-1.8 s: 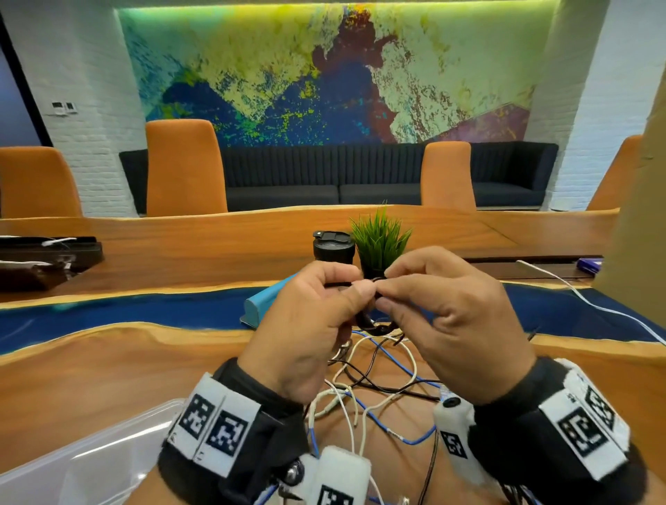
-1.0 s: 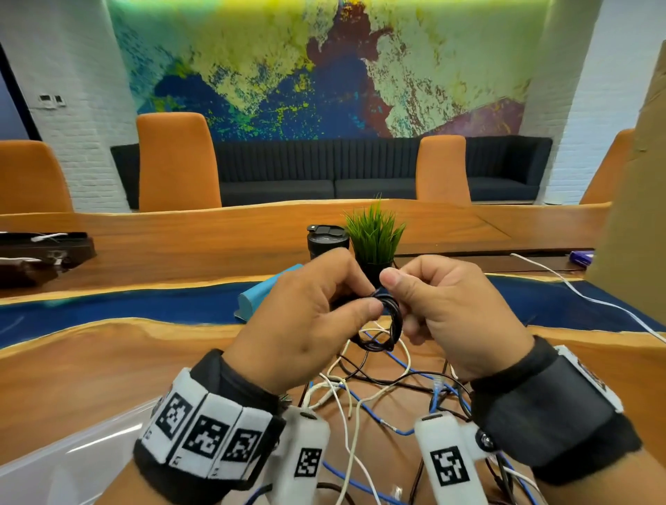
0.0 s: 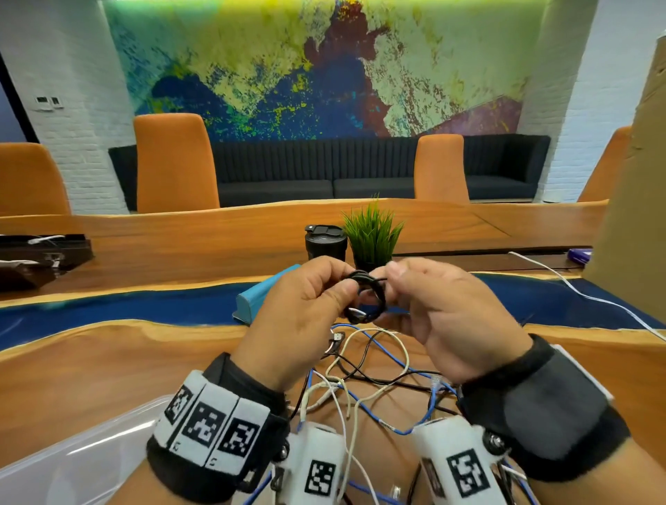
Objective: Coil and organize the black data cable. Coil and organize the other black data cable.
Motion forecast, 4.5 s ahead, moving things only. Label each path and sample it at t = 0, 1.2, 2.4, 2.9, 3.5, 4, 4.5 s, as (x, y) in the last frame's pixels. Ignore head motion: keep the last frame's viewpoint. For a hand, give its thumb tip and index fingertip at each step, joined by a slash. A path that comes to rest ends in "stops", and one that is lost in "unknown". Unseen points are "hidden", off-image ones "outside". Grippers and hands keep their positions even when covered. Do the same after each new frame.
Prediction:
black USB cable: (365, 297) (367, 297) (520, 276) (581, 408) (553, 426) stops
short black USB cable: hidden hidden hidden hidden hidden (356, 316) (360, 248)
left hand: (352, 285)/(364, 287) (360, 288)/(368, 296) (373, 271)/(371, 262) (294, 229)/(299, 223) (245, 220)/(259, 213) (279, 242)/(291, 231) (315, 250)/(333, 273)
right hand: (382, 268)/(386, 295) (382, 293)/(378, 270) (530, 255)/(526, 261) (587, 391)/(586, 401) (356, 313)/(361, 315) (320, 281)/(319, 287) (370, 271)/(359, 259)

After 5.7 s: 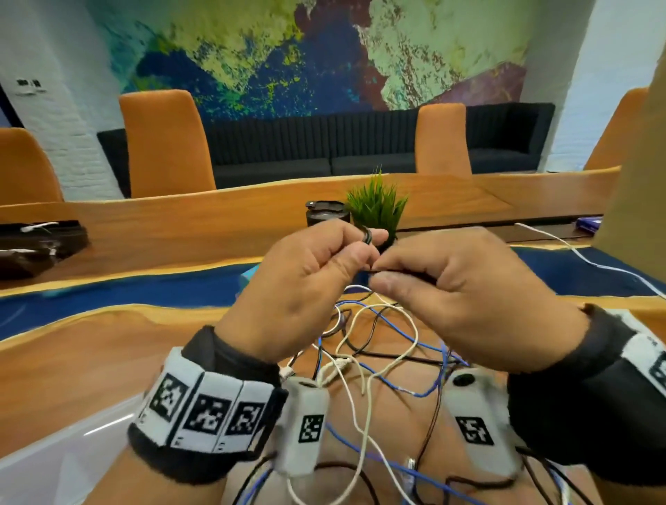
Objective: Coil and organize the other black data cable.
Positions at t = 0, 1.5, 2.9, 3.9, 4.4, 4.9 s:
short black USB cable: (371, 255) (372, 220) (365, 239) (355, 260) (359, 266) (355, 275)
left hand: (363, 253)/(376, 267) (332, 222)/(355, 241) (337, 221)/(355, 238) (343, 222)/(359, 244) (345, 237)/(356, 245) (353, 233)/(345, 204)
right hand: (373, 276)/(375, 291) (415, 236)/(411, 232) (408, 233)/(403, 223) (362, 284)/(372, 296) (381, 242)/(376, 246) (357, 265)/(366, 244)

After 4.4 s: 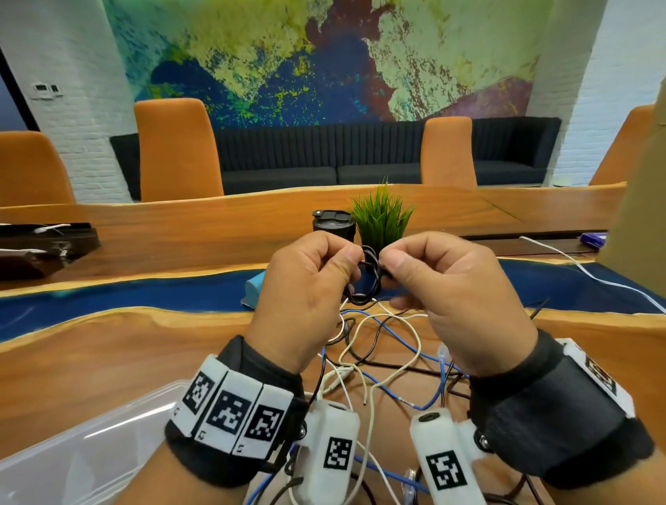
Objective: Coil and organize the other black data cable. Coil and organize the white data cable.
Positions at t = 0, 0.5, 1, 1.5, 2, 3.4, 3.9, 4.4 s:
short black USB cable: (364, 276) (360, 284) (357, 291) (379, 299) (372, 295) (420, 267) (556, 363) (565, 393)
left hand: (353, 248)/(363, 256) (361, 245)/(353, 217) (363, 253)/(354, 228) (381, 272)/(381, 266) (370, 277)/(380, 250) (388, 273)/(391, 257) unknown
right hand: (388, 254)/(382, 258) (364, 276)/(373, 256) (359, 288)/(367, 277) (397, 276)/(392, 277) (386, 272)/(376, 269) (419, 259)/(412, 248) (550, 357)/(546, 355) unknown

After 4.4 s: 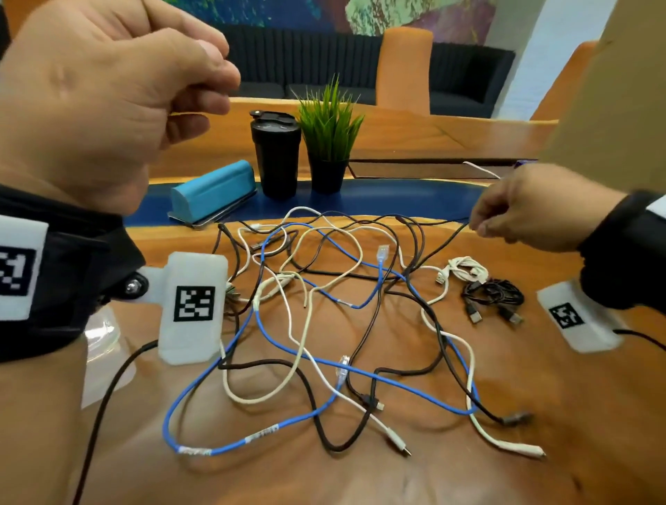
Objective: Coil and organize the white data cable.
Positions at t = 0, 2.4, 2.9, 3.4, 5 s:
white USB cable: (289, 318) hidden (312, 321) (312, 321) (293, 288)

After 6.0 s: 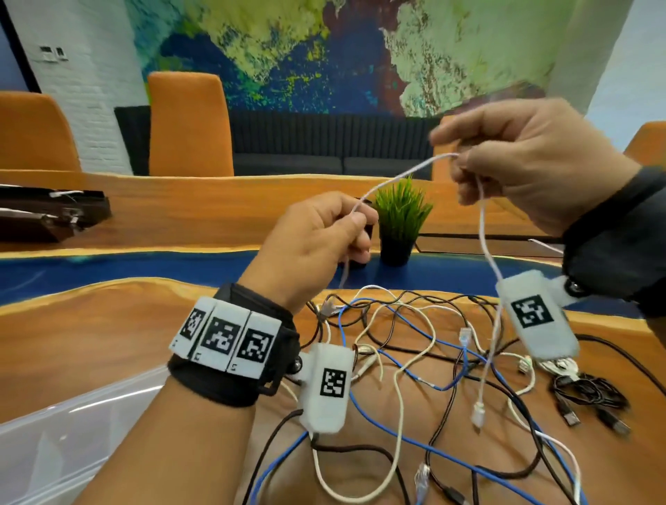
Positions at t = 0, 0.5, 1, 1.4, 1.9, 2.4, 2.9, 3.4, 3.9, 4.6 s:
white USB cable: (432, 159) (395, 218) (395, 249) (411, 244) (405, 254) (370, 235) (400, 253) (407, 258) (399, 251) (379, 226)
left hand: (354, 220)/(371, 225) (383, 225)/(397, 240) (404, 233)/(420, 245) (414, 252)/(433, 268) (406, 247)/(419, 269) (374, 208)/(396, 208) (416, 240)/(420, 253) (419, 252)/(408, 241) (408, 250)/(390, 240) (375, 215)/(377, 213)
right hand: (464, 161)/(437, 144) (408, 218)/(401, 222) (409, 266)/(406, 280) (452, 207)/(452, 217) (446, 224)/(441, 234) (399, 271)/(392, 282) (425, 247)/(410, 229) (432, 229)/(416, 241) (434, 223)/(422, 219) (429, 274)/(432, 287)

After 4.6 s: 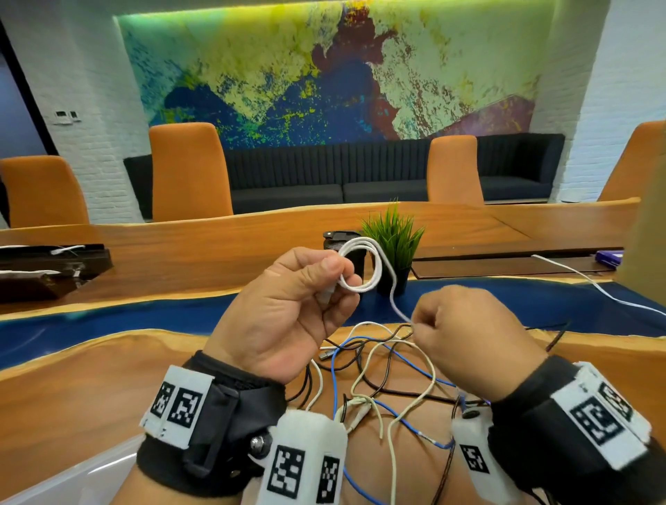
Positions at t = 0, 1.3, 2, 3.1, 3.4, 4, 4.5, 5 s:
white USB cable: (361, 264) (340, 251) (386, 277) (398, 298) (377, 292) (398, 312) (390, 314) (393, 304)
left hand: (339, 266)/(339, 265) (315, 245)/(317, 244) (365, 270)/(359, 264) (379, 283)/(391, 289) (359, 271)/(353, 252) (386, 295)/(389, 289) (377, 293)/(380, 295) (385, 290)/(384, 288)
right hand: (413, 315)/(416, 329) (446, 278)/(434, 281) (396, 283)/(372, 286) (414, 276)/(412, 275) (404, 278)/(403, 280) (401, 282)/(403, 302) (389, 297)/(380, 302) (394, 289)/(387, 293)

